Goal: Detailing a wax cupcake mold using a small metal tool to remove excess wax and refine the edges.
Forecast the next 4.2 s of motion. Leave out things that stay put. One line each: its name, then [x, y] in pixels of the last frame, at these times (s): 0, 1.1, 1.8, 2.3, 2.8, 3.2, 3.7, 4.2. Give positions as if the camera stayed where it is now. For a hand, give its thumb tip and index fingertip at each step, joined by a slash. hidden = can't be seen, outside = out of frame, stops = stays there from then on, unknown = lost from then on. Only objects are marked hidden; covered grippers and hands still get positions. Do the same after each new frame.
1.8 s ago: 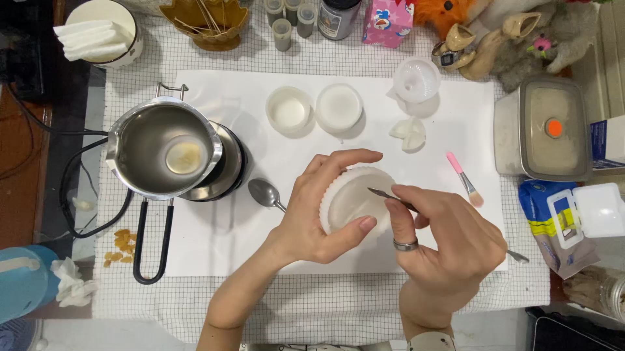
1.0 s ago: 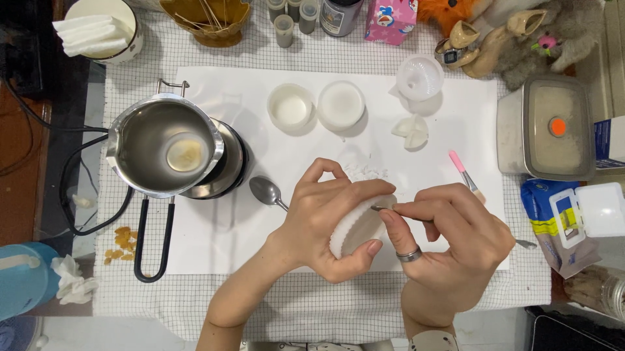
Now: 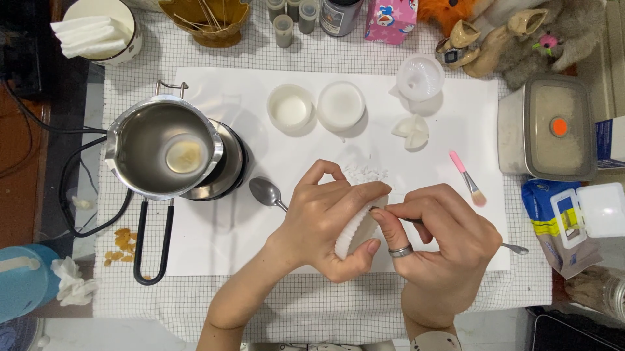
white fluted wax cupcake mold: [360, 227] [351, 231] [362, 214] [365, 211] [370, 212] [368, 214] [362, 215] [353, 218]
thin double-ended metal sculpting tool: [449, 229] [445, 240] [469, 233] [459, 233] [462, 234] [458, 234] [457, 239] [450, 241]
left hand: [377, 239]/[384, 193] [358, 254]/[395, 210] [344, 220]/[386, 176] [355, 231]/[385, 179] [362, 231]/[384, 180] [360, 232]/[385, 182] [354, 230]/[385, 191] [344, 226]/[381, 195]
right hand: [381, 198]/[389, 218] [363, 230]/[382, 223] [400, 199]/[407, 205] [388, 195]/[398, 205] [388, 196]/[395, 210] [386, 196]/[393, 209] [382, 205]/[388, 212] [375, 204]/[388, 217]

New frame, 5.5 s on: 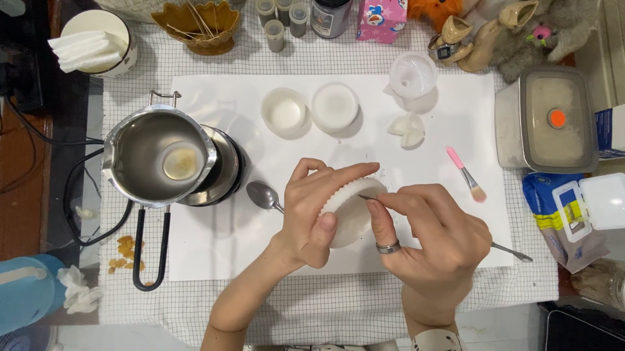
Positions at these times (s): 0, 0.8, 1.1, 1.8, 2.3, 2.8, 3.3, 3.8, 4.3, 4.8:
white fluted wax cupcake mold: [352, 211] [355, 209] [354, 214] [338, 208] [342, 206] [344, 207] [352, 205] [356, 212] [345, 214] [336, 209]
thin double-ended metal sculpting tool: [445, 228] [443, 233] [446, 233] [436, 223] [432, 223] [431, 223] [436, 226] [439, 237] [438, 234] [444, 235]
left hand: [333, 214]/[375, 170] [342, 223]/[372, 179] [344, 225]/[375, 186] [309, 194]/[360, 174] [325, 210]/[360, 171] [328, 219]/[363, 171] [343, 223]/[364, 175] [344, 228]/[368, 191] [335, 216]/[369, 189] [311, 202]/[356, 178]
right hand: [375, 191]/[383, 200] [373, 199]/[383, 208] [373, 200]/[381, 213] [363, 220]/[376, 212] [367, 195]/[374, 201] [367, 194]/[374, 202] [373, 193]/[377, 209] [377, 201]/[377, 219] [360, 206]/[374, 207] [356, 221]/[386, 219]

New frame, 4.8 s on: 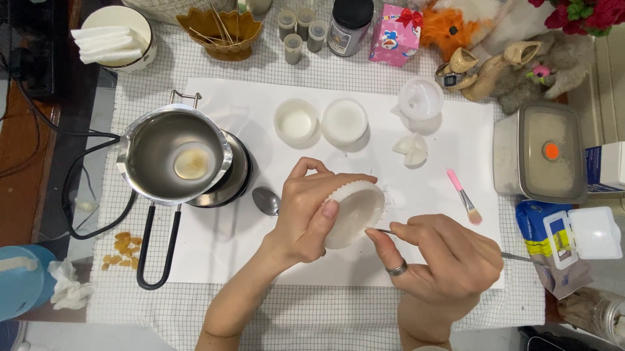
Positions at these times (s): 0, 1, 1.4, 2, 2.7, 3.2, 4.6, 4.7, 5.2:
white fluted wax cupcake mold: [353, 213] [354, 208] [360, 203] [365, 214] [369, 214] [356, 220] [355, 214] [354, 214] [342, 205]
thin double-ended metal sculpting tool: [454, 245] [434, 233] [437, 234] [438, 242] [445, 249] [430, 241] [434, 242] [432, 242] [423, 235]
left hand: [334, 203]/[372, 186] [344, 213]/[372, 180] [354, 216]/[372, 180] [354, 226]/[382, 202] [359, 225]/[380, 202] [350, 207]/[369, 210] [339, 217]/[380, 181] [342, 219]/[378, 181] [328, 210]/[364, 174]
right hand: [370, 226]/[397, 227] [383, 198]/[386, 210] [385, 194]/[386, 210] [388, 205]/[389, 227] [381, 211]/[388, 227] [359, 221]/[376, 225] [388, 206]/[386, 211] [388, 206]/[385, 212] [381, 200]/[379, 208]

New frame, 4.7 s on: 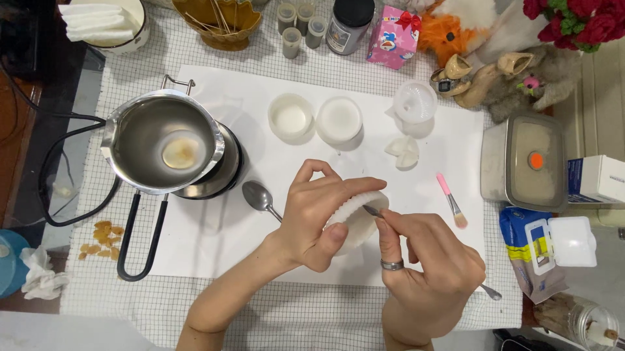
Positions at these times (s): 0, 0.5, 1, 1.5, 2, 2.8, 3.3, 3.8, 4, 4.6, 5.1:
white fluted wax cupcake mold: [355, 220] [345, 211] [349, 215] [350, 216] [351, 217] [359, 217] [359, 227] [350, 221] [342, 202] [363, 219] [363, 216]
left hand: [345, 226]/[380, 188] [332, 216]/[367, 180] [338, 222]/[368, 183] [339, 223]/[370, 184] [342, 223]/[369, 183] [348, 218]/[374, 194] [349, 225]/[376, 208] [344, 208]/[373, 201] [321, 179]/[353, 181] [346, 222]/[378, 182] [353, 224]/[377, 186]
right hand: [389, 213]/[385, 220] [383, 207]/[379, 215] [378, 209]/[377, 212] [377, 209]/[378, 214] [378, 209]/[377, 214] [383, 209]/[383, 219] [381, 218]/[381, 226] [383, 205]/[376, 211] [406, 242]/[381, 235] [389, 212]/[383, 212] [388, 212]/[386, 213]

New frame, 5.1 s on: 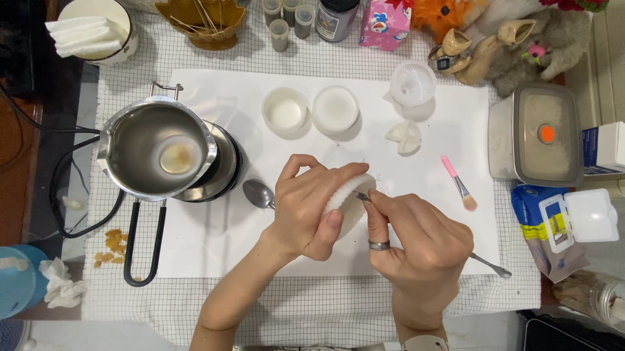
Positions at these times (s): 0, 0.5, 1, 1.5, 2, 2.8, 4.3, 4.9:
white fluted wax cupcake mold: [349, 203] [352, 209] [338, 202] [342, 204] [352, 209] [343, 208] [344, 217] [327, 198]
left hand: [336, 211]/[363, 171] [340, 215]/[371, 181] [309, 191]/[357, 169] [326, 209]/[356, 166] [337, 218]/[364, 180] [323, 208]/[358, 182] [328, 209]/[363, 196] [298, 183]/[338, 148]
right hand: [376, 197]/[375, 198] [371, 204]/[373, 205] [376, 209]/[367, 207] [373, 197]/[375, 199] [373, 206]/[378, 211] [372, 203]/[378, 202] [377, 195]/[374, 211] [362, 222]/[383, 223]

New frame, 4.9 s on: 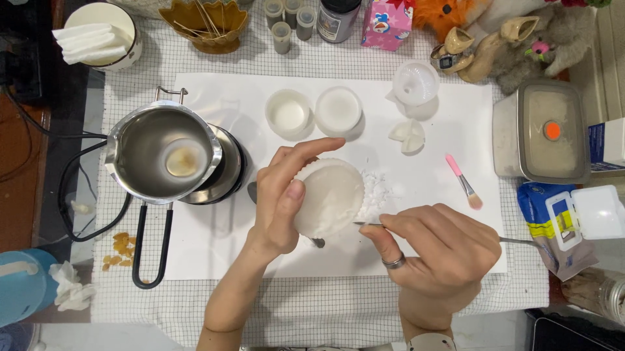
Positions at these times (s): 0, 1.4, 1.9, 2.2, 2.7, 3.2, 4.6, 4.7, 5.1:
white fluted wax cupcake mold: [328, 197] [351, 208] [346, 205] [352, 203] [354, 210] [354, 212] [353, 203] stops
thin double-ended metal sculpting tool: [447, 234] [440, 230] [431, 231] [431, 233] [438, 239] [444, 245] [440, 226] stops
left hand: [298, 182]/[339, 146] [328, 207]/[368, 172] [330, 211]/[359, 170] [334, 214]/[360, 170] [338, 219]/[368, 186] [342, 218]/[370, 196] [329, 200]/[355, 149] [330, 200]/[360, 165] [339, 209]/[362, 170]
right hand: [364, 220]/[385, 221] [386, 196]/[384, 194] [379, 196]/[380, 198] [381, 196]/[380, 200] [379, 202]/[383, 205] [377, 208]/[385, 211] [382, 194]/[387, 197] stops

